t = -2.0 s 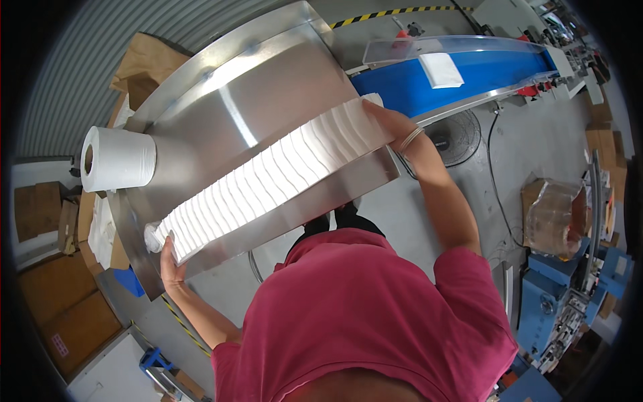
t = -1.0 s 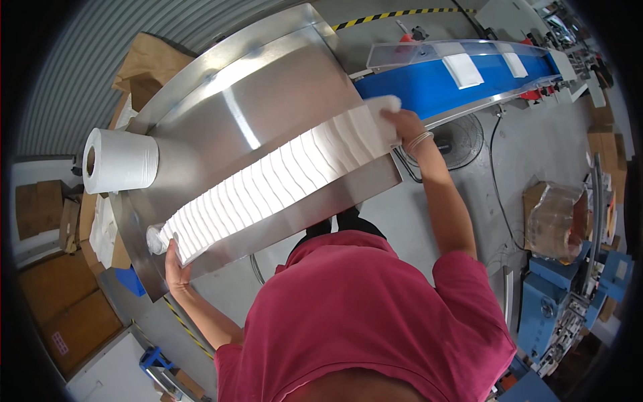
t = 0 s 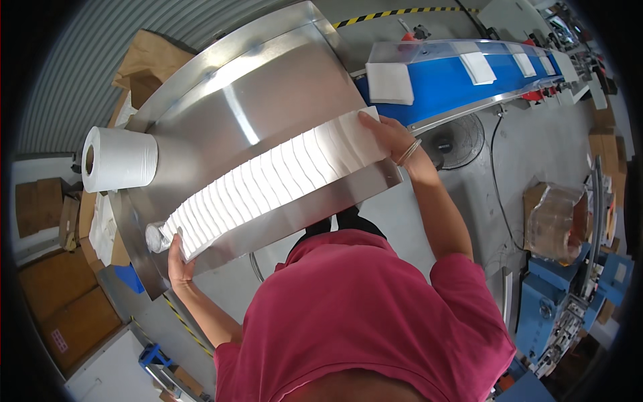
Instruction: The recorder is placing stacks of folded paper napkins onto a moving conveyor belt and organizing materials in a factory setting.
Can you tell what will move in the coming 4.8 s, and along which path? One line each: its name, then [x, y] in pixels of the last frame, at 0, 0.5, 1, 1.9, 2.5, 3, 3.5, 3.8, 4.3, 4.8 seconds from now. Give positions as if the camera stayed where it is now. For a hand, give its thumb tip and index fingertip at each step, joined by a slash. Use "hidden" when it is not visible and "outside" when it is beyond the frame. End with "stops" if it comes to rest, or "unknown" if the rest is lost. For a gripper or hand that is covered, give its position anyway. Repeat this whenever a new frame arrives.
long row of folded white napkins: [275, 178] [275, 177] [275, 177] [278, 170] [278, 167] [279, 165] [275, 166] [270, 167] [269, 166] [263, 172]
folded white napkin stack: hidden hidden [374, 107] [537, 70] [537, 70] [537, 70] [537, 70] [537, 70] hidden hidden
folded white napkin stack: hidden hidden hidden [367, 118] [528, 76] stops
folded white napkin stack: hidden hidden hidden hidden hidden [379, 110] [528, 76] stops
folded white napkin stack: hidden hidden hidden hidden hidden hidden [359, 132] [477, 77] stops
folded white napkin stack: hidden hidden hidden hidden hidden hidden hidden hidden [348, 127] [387, 98]
right hand: [362, 115]/[358, 124] [376, 111]/[363, 121] [384, 107]/[373, 120] [362, 120]/[356, 129] [370, 113]/[359, 123] [382, 106]/[371, 114] [359, 127]/[355, 126] [355, 117]/[346, 127] [360, 129]/[362, 122] [336, 133]/[340, 138]

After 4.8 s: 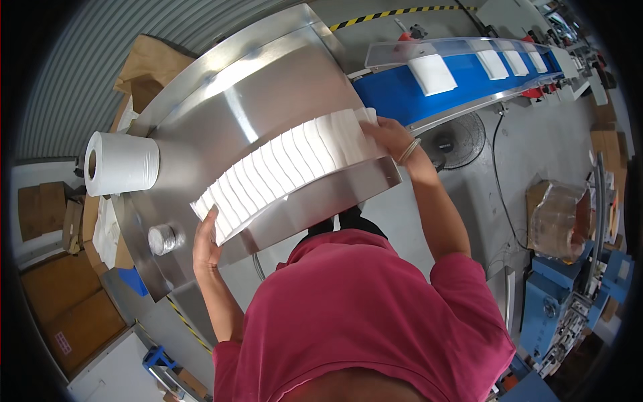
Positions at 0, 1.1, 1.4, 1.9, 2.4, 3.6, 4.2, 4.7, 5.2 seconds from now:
long row of folded white napkins: [287, 162] [283, 167] [279, 168] [276, 170] [273, 170] [271, 174] [266, 177] stops
folded white napkin stack: [368, 123] [359, 99] [359, 99] [359, 99] [359, 99] [359, 99] [359, 99] hidden hidden
folded white napkin stack: hidden hidden [315, 154] [330, 144] [471, 90] stops
folded white napkin stack: hidden hidden hidden hidden [324, 139] [501, 76] stops
folded white napkin stack: hidden hidden hidden hidden hidden [321, 143] [422, 98] stops
folded white napkin stack: hidden hidden hidden hidden hidden hidden [286, 173] [421, 97] [421, 97]
folded white napkin stack: hidden hidden hidden hidden hidden hidden hidden [247, 189] [303, 140]
right hand: [360, 124]/[361, 131] [370, 109]/[360, 116] [347, 120]/[345, 124] [358, 122]/[358, 122] [336, 123]/[333, 130] [356, 119]/[355, 120] [325, 153]/[331, 147] [311, 139]/[311, 143] [360, 115]/[350, 117]

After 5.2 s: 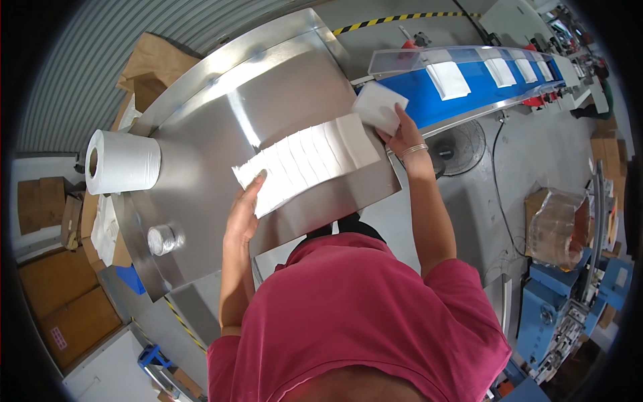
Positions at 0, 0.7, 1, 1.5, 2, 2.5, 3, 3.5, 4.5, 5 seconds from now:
long row of folded white napkins: [307, 158] [308, 159] [302, 161] [301, 162] [301, 161] [306, 160] [297, 163] [284, 164] [212, 193] [201, 193]
folded white napkin stack: [379, 107] [533, 72] stops
folded white napkin stack: hidden [368, 127] [501, 73] stops
folded white napkin stack: hidden hidden [350, 130] [359, 134] [453, 79] stops
folded white napkin stack: hidden hidden hidden hidden [337, 133] [355, 102] [366, 94] stops
left hand: [259, 177]/[262, 175] [260, 177]/[262, 176] [265, 174]/[266, 170] [260, 175]/[269, 170] [266, 173]/[270, 168] [270, 173]/[269, 166] [273, 171]/[272, 165] [267, 173]/[273, 162] [187, 198]/[189, 191] [165, 202]/[177, 193]
right hand: [398, 104]/[387, 106] [363, 126]/[363, 129] [339, 131]/[335, 138] [352, 138]/[353, 137] [329, 133]/[328, 135] [355, 116]/[344, 123] [329, 143]/[330, 140] [309, 153]/[325, 145] [219, 186]/[227, 174] [210, 185]/[221, 166]

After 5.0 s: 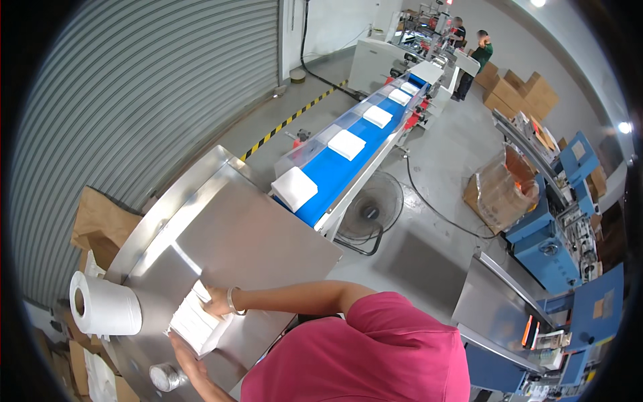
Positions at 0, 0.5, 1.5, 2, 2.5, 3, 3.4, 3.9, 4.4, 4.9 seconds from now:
long row of folded white napkins: [199, 320] [205, 310] [178, 351] [178, 354] [176, 350] [180, 352] [190, 334] [199, 325] [198, 331] [197, 330]
left hand: [169, 334]/[176, 329] [180, 330]/[183, 328] [161, 373]/[164, 367] [161, 380]/[165, 375] [152, 373]/[158, 368] [150, 373]/[158, 373] [171, 353]/[178, 352] [187, 347]/[182, 339] [171, 349]/[159, 338] [168, 350]/[164, 346]
right hand: [205, 308]/[207, 293] [213, 302]/[210, 296] [187, 351]/[183, 332] [188, 349]/[186, 329] [188, 346]/[187, 327] [189, 342]/[184, 325] [201, 323]/[194, 317] [211, 314]/[203, 310] [211, 313]/[203, 307] [213, 309]/[207, 302]

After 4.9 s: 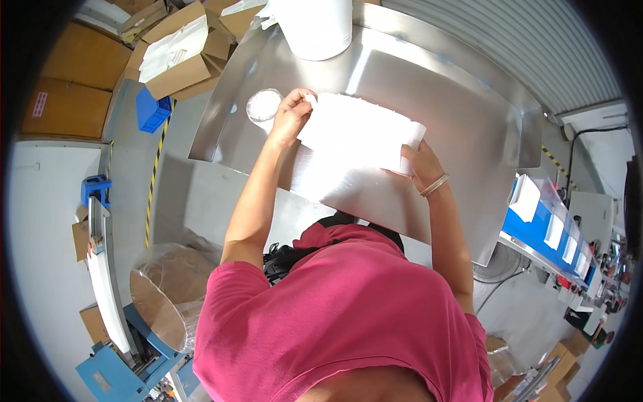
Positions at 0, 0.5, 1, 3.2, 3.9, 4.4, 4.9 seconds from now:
long row of folded white napkins: [362, 134] [360, 133] [361, 132] [335, 128] [294, 122] [301, 116] [366, 142]
left hand: [311, 104]/[314, 97] [313, 102]/[321, 100] [313, 112]/[318, 105] [311, 109]/[296, 103] [253, 109]/[254, 99] [251, 104]/[256, 96] [310, 133]/[312, 115]
right hand: [401, 148]/[397, 134] [402, 149]/[397, 132] [400, 149]/[395, 132] [348, 144]/[355, 129] [307, 143]/[319, 127] [326, 139]/[343, 121] [393, 167]/[400, 143]

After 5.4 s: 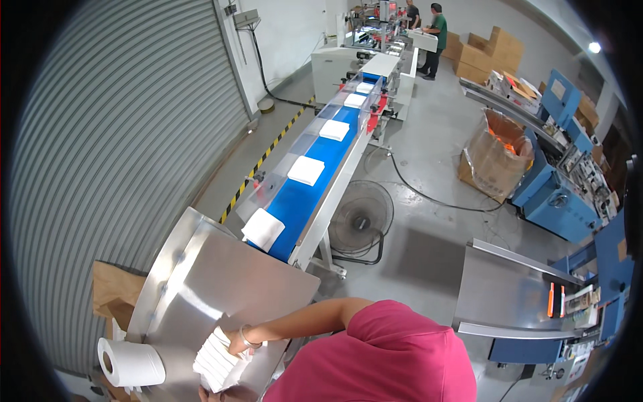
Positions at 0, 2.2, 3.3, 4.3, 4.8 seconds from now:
left hand: [208, 387]/[202, 383] [233, 365]/[225, 359] [202, 370]/[187, 368] [203, 386]/[201, 379] [211, 382]/[205, 375]
right hand: [233, 354]/[223, 341] [249, 316]/[258, 314] [247, 313]/[251, 306] [237, 333]/[234, 329] [241, 320]/[237, 316]

